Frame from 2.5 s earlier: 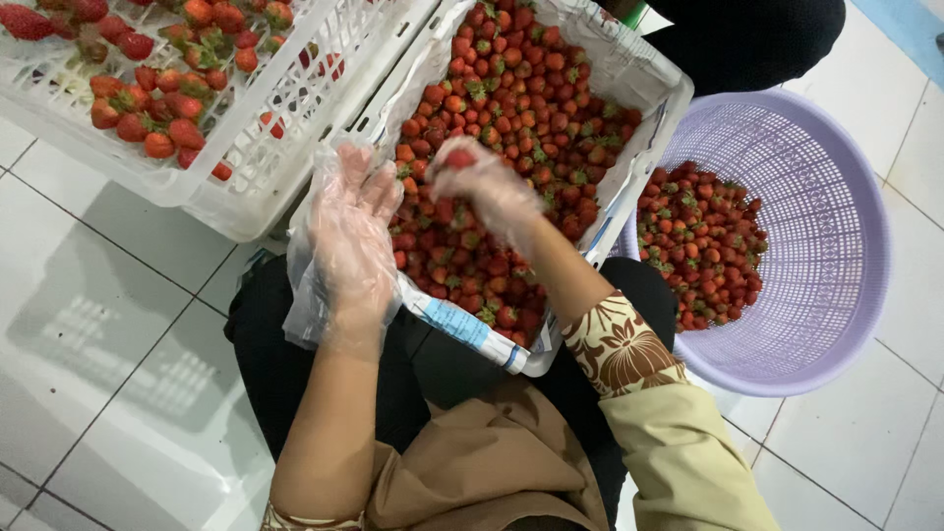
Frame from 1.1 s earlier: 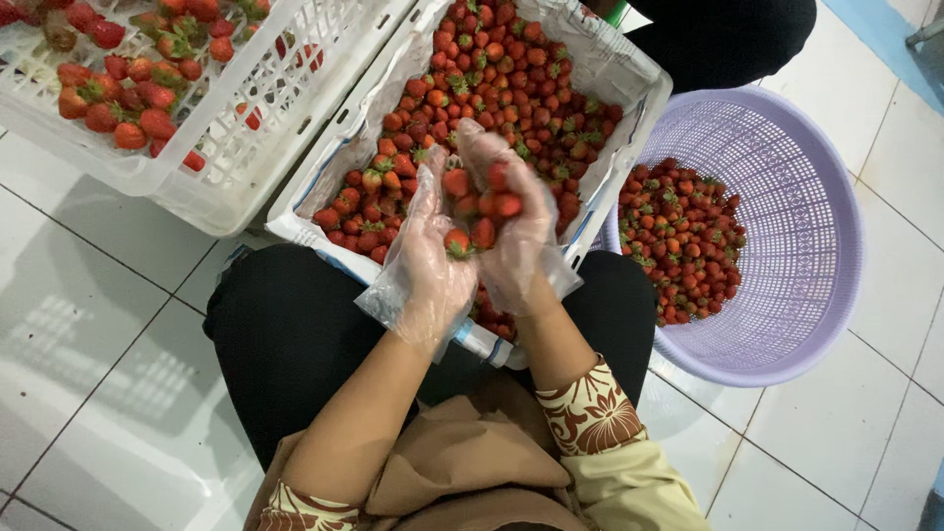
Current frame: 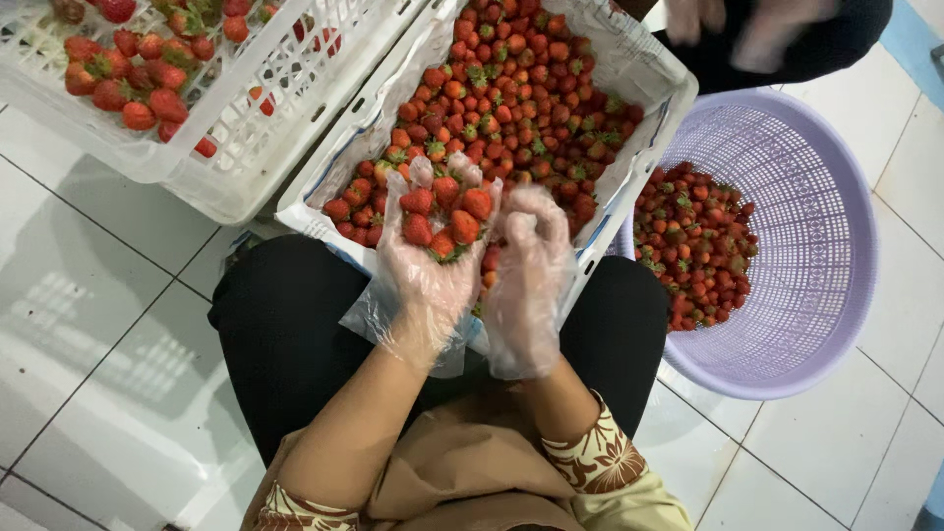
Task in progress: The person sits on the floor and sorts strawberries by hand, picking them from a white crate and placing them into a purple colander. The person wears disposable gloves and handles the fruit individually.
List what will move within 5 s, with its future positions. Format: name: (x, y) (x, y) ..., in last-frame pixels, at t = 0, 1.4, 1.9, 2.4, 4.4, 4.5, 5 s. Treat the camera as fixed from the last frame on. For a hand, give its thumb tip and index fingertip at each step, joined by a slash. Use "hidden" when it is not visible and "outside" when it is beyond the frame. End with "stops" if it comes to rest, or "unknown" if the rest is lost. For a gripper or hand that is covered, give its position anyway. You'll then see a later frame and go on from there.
red strawberry: (476, 204) (528, 212) (530, 212) (554, 209) (497, 109) hidden hidden
red strawberry: (465, 226) (462, 245) (463, 246) (466, 249) (465, 250) (460, 245) (474, 236)
red strawberry: hidden (457, 217) (458, 220) (461, 221) (456, 229) (448, 224) (437, 220)
red strawberry: (445, 192) (440, 198) (443, 200) (446, 200) (441, 212) (434, 207) (420, 198)
red strawberry: (417, 201) (408, 213) (410, 213) (414, 215) (412, 224) (405, 219) (390, 215)
red strawberry: (417, 230) (407, 242) (409, 244) (411, 244) (411, 251) (405, 247) (390, 247)
red strawberry: (443, 246) (434, 260) (436, 261) (439, 261) (439, 263) (433, 260) (420, 259)
left hand: (386, 180)/(417, 170) (382, 188)/(415, 178) (385, 189)/(418, 174) (388, 187)/(423, 176) (379, 199)/(416, 187) (373, 200)/(409, 183) (352, 194)/(395, 179)
right hand: (517, 213)/(513, 201) (536, 215)/(534, 189) (527, 214)/(538, 188) (594, 201)/(546, 216) (572, 115)/(563, 95) (638, 101)/(614, 21) (477, 245)/(476, 222)

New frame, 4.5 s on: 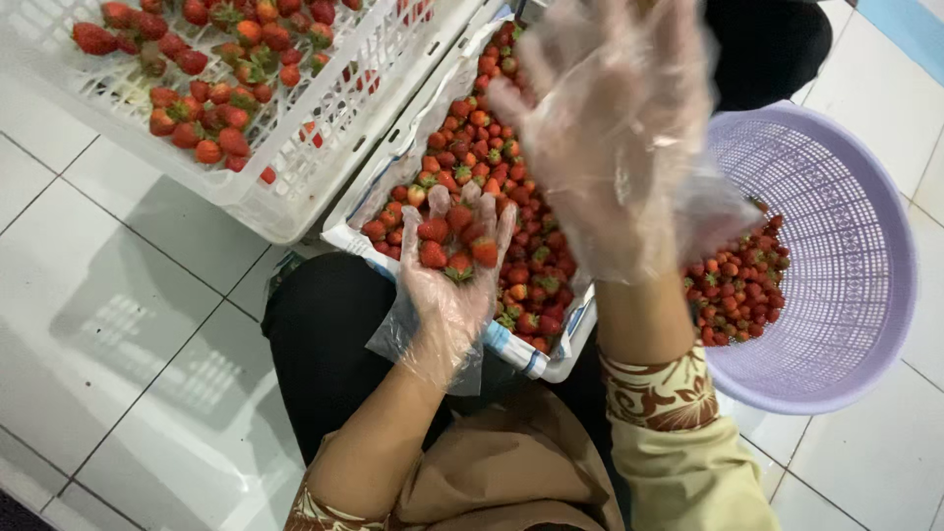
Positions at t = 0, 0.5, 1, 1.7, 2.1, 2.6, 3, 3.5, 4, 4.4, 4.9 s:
red strawberry: (484, 252) (497, 242) (590, 274) hidden hidden hidden hidden hidden hidden hidden hidden
red strawberry: (472, 233) (462, 229) (468, 230) (460, 226) (492, 221) (552, 210) (546, 242) (602, 233) (592, 241) hidden hidden
red strawberry: (459, 218) (446, 209) (453, 210) (443, 207) (475, 208) (486, 213) (503, 219) (600, 194) (582, 215) hidden hidden
red strawberry: (432, 230) (419, 226) (424, 225) (419, 223) (448, 225) (455, 226) (473, 229) (476, 226) (476, 223) (493, 227) (516, 216)
red strawberry: (432, 255) (419, 255) (424, 254) (418, 252) (442, 256) (447, 255) (462, 259) (465, 258) (466, 257) (480, 259) (480, 263)
red strawberry: (459, 267) (447, 265) (453, 266) (446, 263) (469, 271) (468, 274) (481, 282) (482, 280) (483, 279) (490, 284) (485, 289)
left hand: (403, 213)/(435, 197) (385, 208)/(424, 193) (396, 201)/(431, 194) (389, 207)/(419, 181) (416, 206)/(450, 177) (430, 206)/(469, 175) (445, 199)/(494, 173) (455, 203)/(508, 178) (455, 202)/(511, 180) (468, 208)/(497, 180) (472, 213)/(494, 185)
right hand: (637, 109)/(613, 43) (499, 249)/(497, 229) (614, 265)/(591, 247) (519, 126)/(533, 62) (500, 228)/(501, 208) (587, 205)/(553, 194) (499, 245)/(504, 202) (624, 176)/(588, 178) (598, 184)/(581, 197) (496, 245)/(495, 212) (517, 242)/(521, 205)

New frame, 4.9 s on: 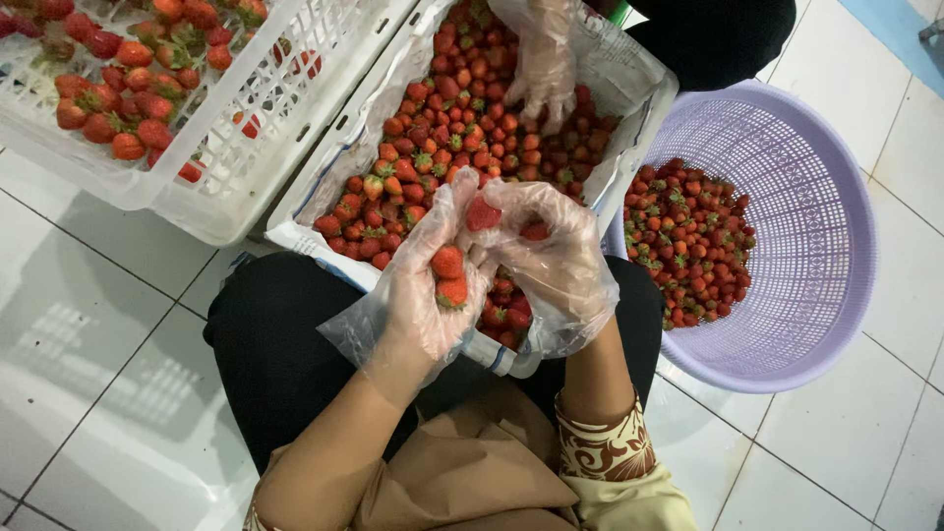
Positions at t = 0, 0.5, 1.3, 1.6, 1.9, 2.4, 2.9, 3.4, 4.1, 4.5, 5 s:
red strawberry: (482, 214) (500, 208) (605, 208) (550, 198) hidden hidden hidden hidden hidden hidden hidden
red strawberry: (447, 263) (450, 261) (434, 255) (436, 250) (466, 240) (527, 222) (515, 215) hidden hidden hidden hidden
red strawberry: (453, 291) (453, 291) (440, 284) (442, 279) (454, 285) (443, 283) (447, 283) (428, 260) (426, 259) (475, 231) (435, 130)
left hand: (437, 210)/(461, 178) (442, 216)/(473, 179) (417, 206)/(457, 164) (403, 197)/(453, 162) (413, 197)/(470, 170) (408, 204)/(467, 167) (421, 201)/(467, 174) (379, 191)/(416, 155) (378, 196)/(431, 161) (432, 205)/(475, 177) (413, 208)/(441, 196)
right hand: (484, 241)/(487, 202) (485, 224)/(498, 197) (642, 197)/(576, 229) (547, 214)/(543, 189) (458, 251)/(481, 225) (549, 192)/(536, 191) (535, 180)/(532, 194) outside (433, 278)/(458, 250) (495, 224)/(520, 212) (453, 117)/(467, 116)

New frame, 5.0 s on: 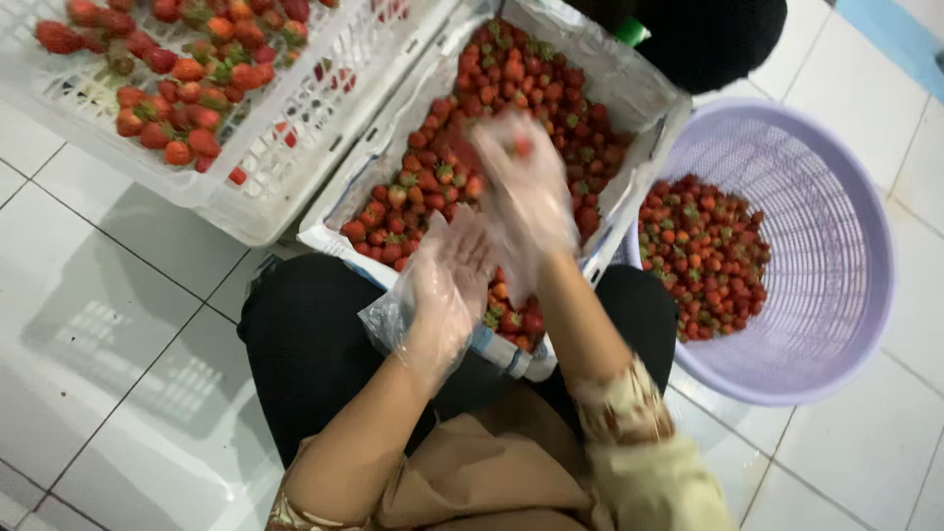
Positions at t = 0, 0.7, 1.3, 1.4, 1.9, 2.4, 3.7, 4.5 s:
left hand: (437, 218)/(462, 208) (346, 207)/(377, 177) (351, 206)/(373, 177) (351, 205)/(376, 176) (356, 205)/(378, 176) (357, 202)/(381, 177) (385, 211)/(410, 198) (422, 219)/(457, 202)
right hand: (478, 132)/(491, 132) (795, 260)/(809, 263) (445, 246)/(448, 193) (448, 241)/(451, 195) (456, 235)/(474, 180) (455, 240)/(476, 188) (492, 178)/(492, 165) (524, 232)/(490, 218)

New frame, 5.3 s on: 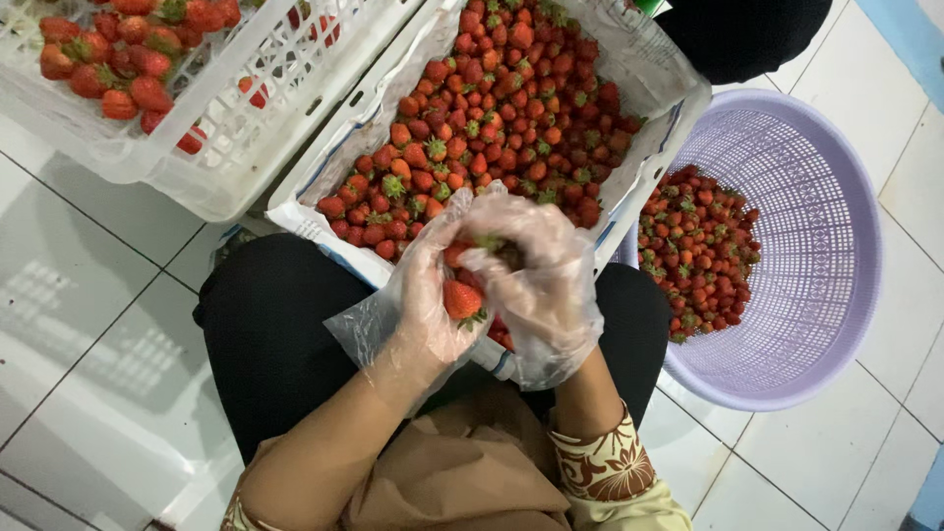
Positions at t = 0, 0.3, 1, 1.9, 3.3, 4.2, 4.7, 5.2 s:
large red strawberry: (494, 246) (606, 230) (539, 233) hidden hidden hidden hidden hidden
leafy red strawberry: (469, 212) (473, 215) (477, 210) (474, 208) (570, 206) (555, 252) (567, 258) hidden
small leafy strawberry: hidden (490, 242) (490, 240) (489, 234) (561, 263) (567, 281) hidden hidden
red strawberry: hidden (459, 241) (459, 236) (455, 237) (467, 241) (554, 207) (558, 222) (533, 237)
red strawberry: (468, 277) (459, 270) (457, 265) (452, 266) (459, 272) stops
small orange-red strawberry: (454, 254) (436, 248) (433, 243) (426, 245) (434, 249) stops
large red strawberry: (463, 302) (446, 293) (444, 290) (437, 295) (442, 301) stops
left hand: (449, 214)/(481, 190) (418, 199)/(461, 185) (415, 199)/(463, 176) (401, 192)/(462, 166) (413, 200)/(483, 172) stops
right hand: (472, 245)/(478, 216) (635, 226)/(601, 204) (574, 205)/(544, 195) (487, 247)/(500, 231) (593, 185)/(541, 218) (575, 183)/(532, 233) (585, 214)/(559, 209) (501, 253)/(521, 216)

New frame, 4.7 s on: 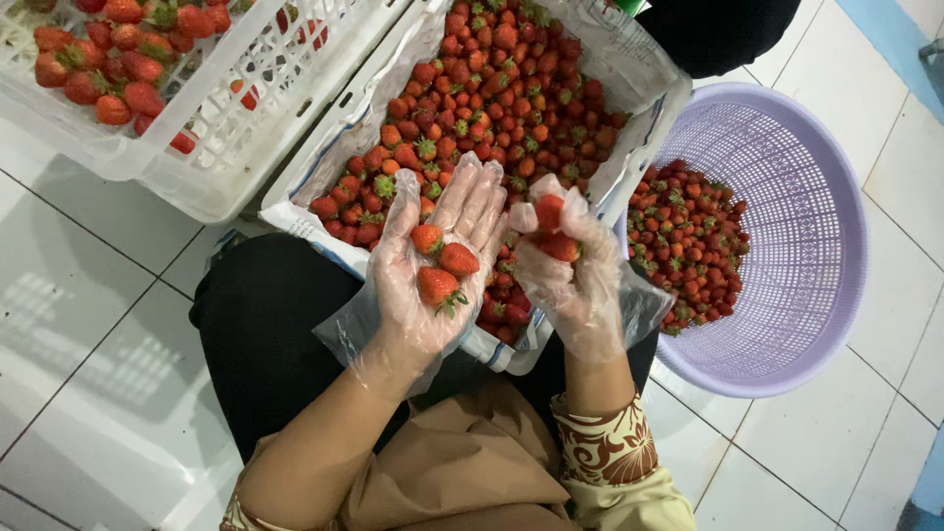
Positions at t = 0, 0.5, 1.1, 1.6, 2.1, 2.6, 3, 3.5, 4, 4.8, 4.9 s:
red strawberry: (549, 211) (525, 227) (548, 214) (575, 226) (568, 218) hidden hidden hidden hidden hidden hidden
red strawberry: (459, 260) (460, 262) (462, 264) (461, 262) (461, 263) (454, 260) (540, 227) (545, 216) hidden hidden hidden
small orange-red strawberry: (428, 239) (431, 241) (432, 242) (432, 242) (432, 243) (426, 242) (421, 241) (433, 239) (503, 211) (493, 222) (498, 224)
large red strawberry: (438, 286) (441, 289) (441, 290) (440, 289) (441, 290) (435, 290) (441, 275) (447, 274) (465, 292) stops
left hand: (404, 196)/(472, 161) (408, 195)/(474, 166) (406, 194)/(477, 166) (415, 203)/(477, 167) (413, 203)/(475, 168) (392, 195)/(465, 163) (397, 199)/(463, 158) (408, 196)/(467, 172) (475, 226)/(495, 199) (471, 223)/(480, 194) (476, 219)/(487, 193)
right hand: (575, 202)/(550, 199) (495, 244)/(514, 208) (567, 209)/(548, 191) (620, 217)/(569, 211) (602, 199)/(562, 194) (467, 277)/(494, 266) (559, 221)/(521, 221) (572, 217)/(540, 212) (518, 218)/(518, 201) (491, 250)/(499, 211) (487, 249)/(496, 208)

